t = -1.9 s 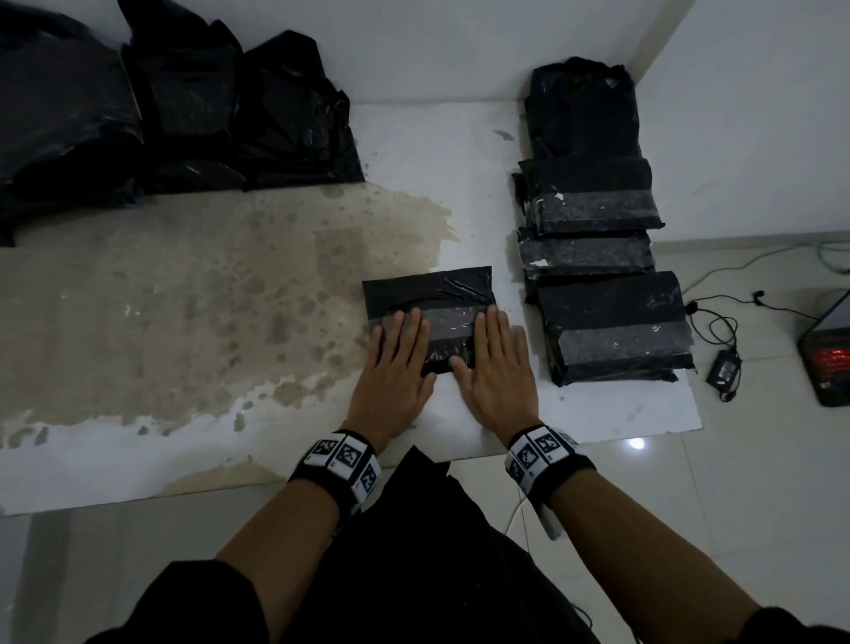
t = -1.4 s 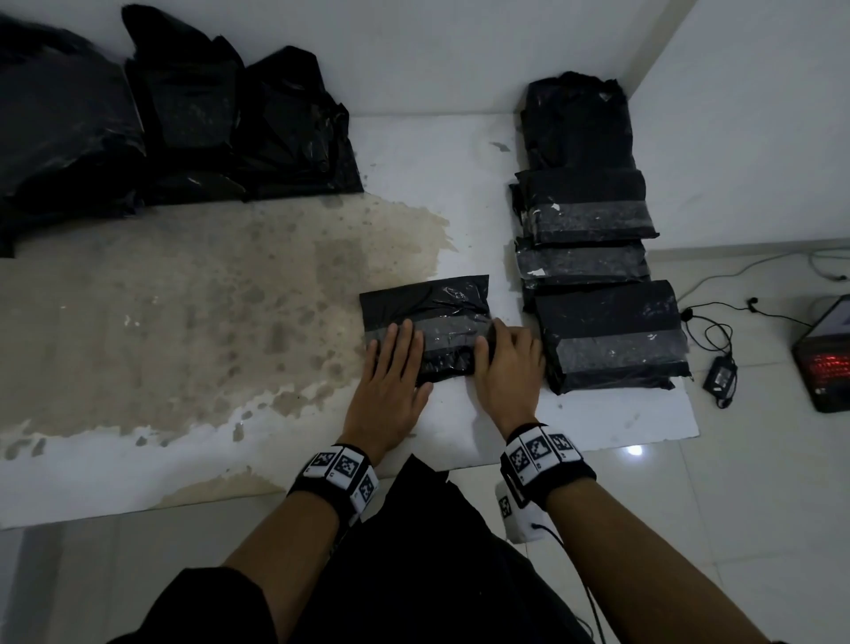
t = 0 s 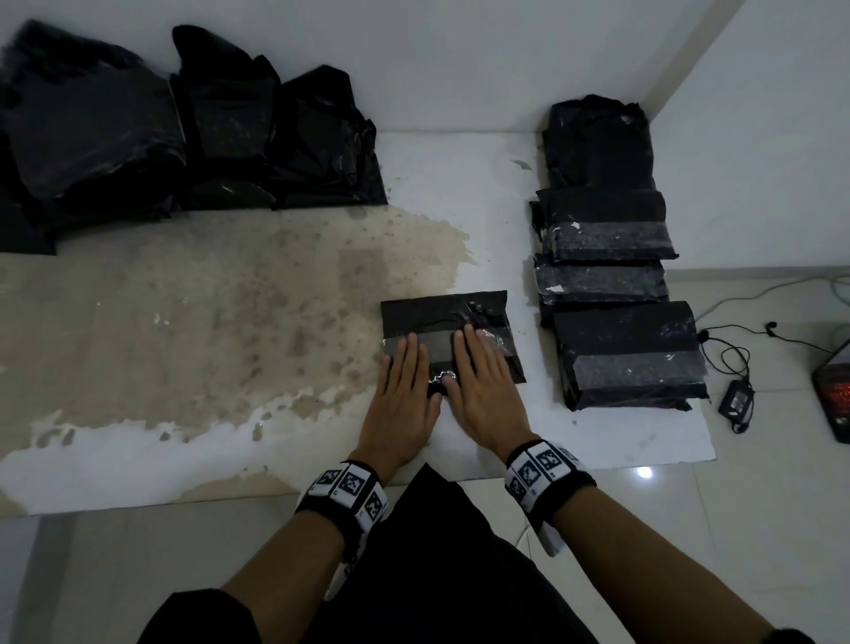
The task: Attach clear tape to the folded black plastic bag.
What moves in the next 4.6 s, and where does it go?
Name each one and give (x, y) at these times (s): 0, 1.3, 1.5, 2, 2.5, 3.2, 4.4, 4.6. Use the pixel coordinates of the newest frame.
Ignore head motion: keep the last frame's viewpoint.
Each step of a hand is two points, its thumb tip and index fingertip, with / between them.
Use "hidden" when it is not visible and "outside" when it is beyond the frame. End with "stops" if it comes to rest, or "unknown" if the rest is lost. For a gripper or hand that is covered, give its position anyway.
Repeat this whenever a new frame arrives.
left hand: (437, 391)/(418, 351) (393, 345)/(389, 338) (395, 343)/(403, 340) (398, 354)/(416, 355) (408, 353)/(408, 353) (391, 361)/(389, 348) (395, 334)/(404, 341) (394, 337)/(403, 339)

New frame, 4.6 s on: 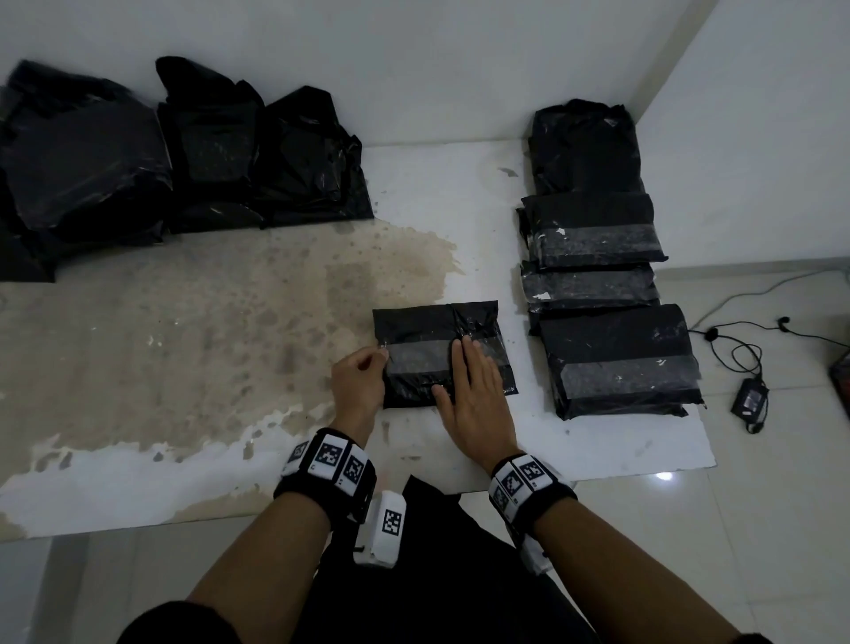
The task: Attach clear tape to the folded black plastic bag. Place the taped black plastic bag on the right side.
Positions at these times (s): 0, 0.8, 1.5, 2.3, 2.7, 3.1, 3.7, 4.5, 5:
black plastic bag with tape: (442, 353) (442, 353) (442, 353) (452, 370) (476, 308) (598, 308) (642, 344) stops
left hand: (382, 350)/(391, 353) (442, 395)/(416, 352) (430, 396)/(405, 352) (404, 354)/(383, 319) (437, 305)/(435, 304) (437, 375)/(426, 341) (427, 402)/(420, 356) (558, 170)/(538, 179) (541, 130)/(536, 140)
right hand: (438, 384)/(460, 345) (454, 390)/(472, 351) (457, 373)/(500, 342) (469, 358)/(465, 346) (551, 299)/(518, 296) (602, 318)/(606, 315) (624, 347)/(698, 322) (577, 352)/(601, 328) (577, 350)/(600, 327)

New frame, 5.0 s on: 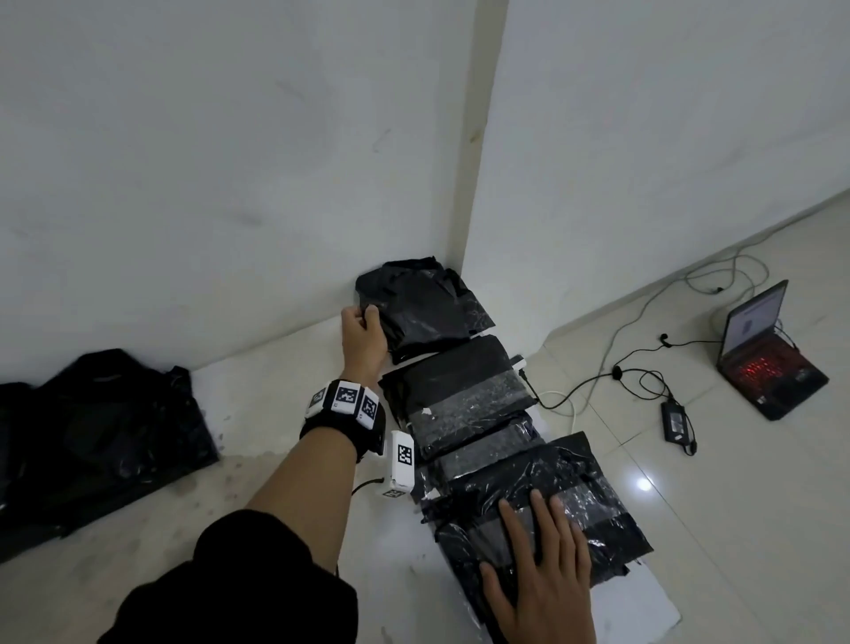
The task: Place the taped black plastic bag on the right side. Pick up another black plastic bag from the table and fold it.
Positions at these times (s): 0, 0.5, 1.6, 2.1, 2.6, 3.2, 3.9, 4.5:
black plastic bag: (420, 307) (276, 446) outside outside outside outside outside outside
left hand: (372, 307)/(371, 315) (222, 446)/(226, 451) outside outside outside (215, 640)/(191, 592) outside/(223, 631) outside/(245, 615)
right hand: (486, 558)/(502, 506) (488, 566)/(506, 509) (334, 619)/(332, 566) (351, 639)/(349, 587) (344, 608)/(350, 589) (338, 574)/(338, 525) (343, 635)/(363, 634) (343, 601)/(346, 578)

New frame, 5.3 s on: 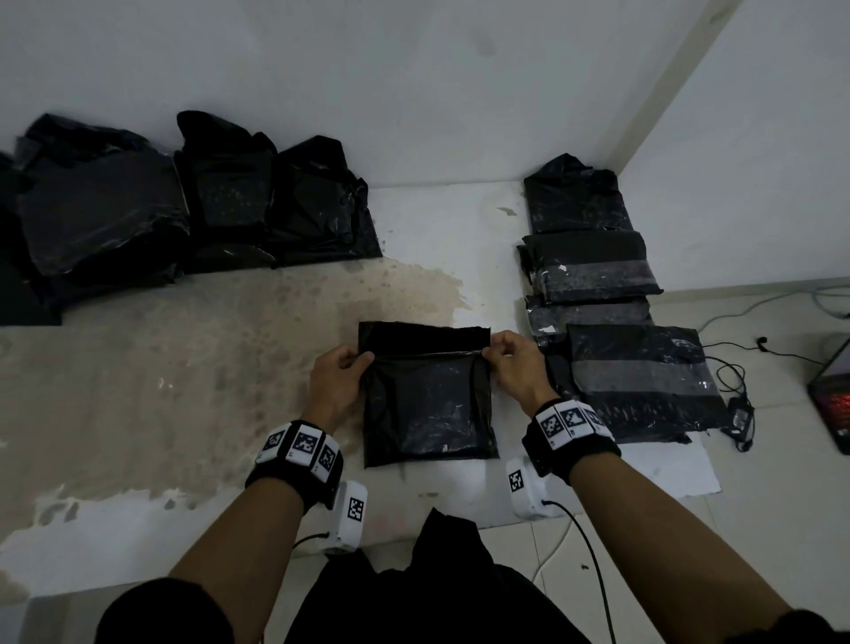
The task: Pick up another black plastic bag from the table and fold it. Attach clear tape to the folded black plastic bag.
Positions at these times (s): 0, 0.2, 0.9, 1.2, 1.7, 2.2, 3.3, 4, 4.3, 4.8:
black plastic bag: (428, 394) (430, 392) (436, 389) (441, 397) (445, 406) (455, 405) (436, 407) stops
left hand: (370, 354)/(370, 365) (367, 352)/(370, 363) (357, 330)/(375, 335) (354, 330)/(381, 353) (382, 388)/(386, 379) (419, 389)/(417, 362) (428, 426)/(405, 374) (320, 374)/(311, 346) (316, 361)/(316, 362) (331, 384)/(327, 388)
right hand: (489, 351)/(490, 354) (490, 345)/(487, 346) (488, 349)/(489, 347) (499, 341)/(486, 348) (493, 368)/(483, 357) (493, 378)/(476, 364) (443, 423)/(453, 381) (443, 425)/(445, 386) (442, 427)/(445, 388) (438, 426)/(432, 395)

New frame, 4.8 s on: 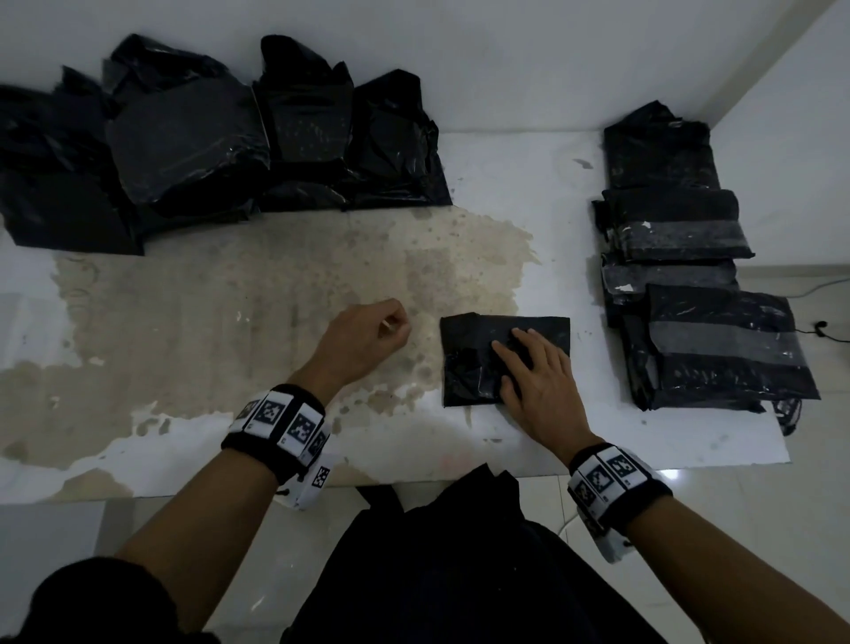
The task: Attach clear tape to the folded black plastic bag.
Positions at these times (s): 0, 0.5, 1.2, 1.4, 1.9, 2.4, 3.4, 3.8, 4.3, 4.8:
strip of clear tape: hidden (466, 330) (508, 318) (510, 328) (508, 345) stops
left hand: (408, 327)/(404, 330) (465, 296)/(464, 305) (459, 304)/(458, 307) (459, 322)/(457, 327) (455, 339)/(457, 345) (452, 343)/(454, 350) (506, 388)/(498, 348) (505, 387)/(490, 346) (502, 389)/(486, 344) (502, 389)/(473, 342)
right hand: (507, 376)/(501, 346) (475, 351)/(464, 336) (561, 325)/(559, 324) (568, 329)/(564, 330) (566, 343)/(559, 341) (560, 345)/(553, 344) (547, 361)/(542, 340) (503, 388)/(510, 348) (528, 380)/(546, 344) (527, 384)/(551, 344)

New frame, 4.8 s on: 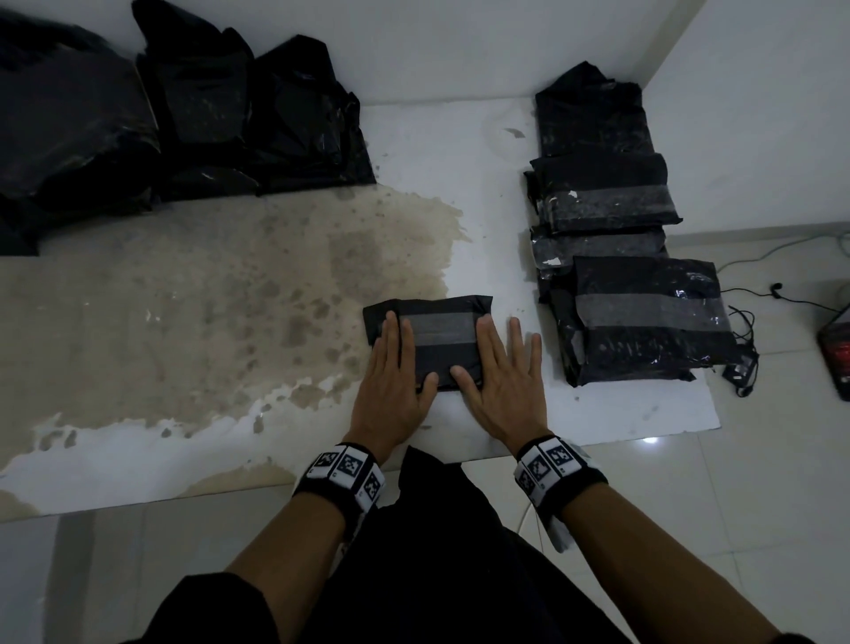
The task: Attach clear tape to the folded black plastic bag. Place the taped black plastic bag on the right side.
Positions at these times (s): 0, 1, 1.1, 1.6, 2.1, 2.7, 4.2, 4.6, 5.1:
black plastic bag: (432, 344) (432, 344) (432, 344) (432, 344) (436, 340) (472, 228) (482, 229) stops
black plastic bag: (592, 113) (592, 113) (592, 113) (592, 113) (592, 113) (592, 113) (598, 121) (590, 106) (479, 113)
strip of clear tape: (433, 329) (433, 329) (433, 329) (433, 329) (436, 327) (470, 214) hidden hidden hidden
left hand: (433, 373)/(403, 326) (420, 330)/(372, 309) (419, 330)/(373, 308) (402, 333)/(374, 308) (386, 341)/(358, 317) (391, 341)/(366, 320) (579, 133)/(531, 114) (583, 117)/(549, 120) (451, 125)/(440, 126)
right hand: (457, 366)/(484, 323) (444, 330)/(492, 302) (445, 330)/(488, 305) (495, 332)/(496, 311) (454, 330)/(487, 325) (482, 217)/(505, 232) (501, 188)/(495, 196) (460, 227)/(473, 212) (458, 210)/(480, 206)

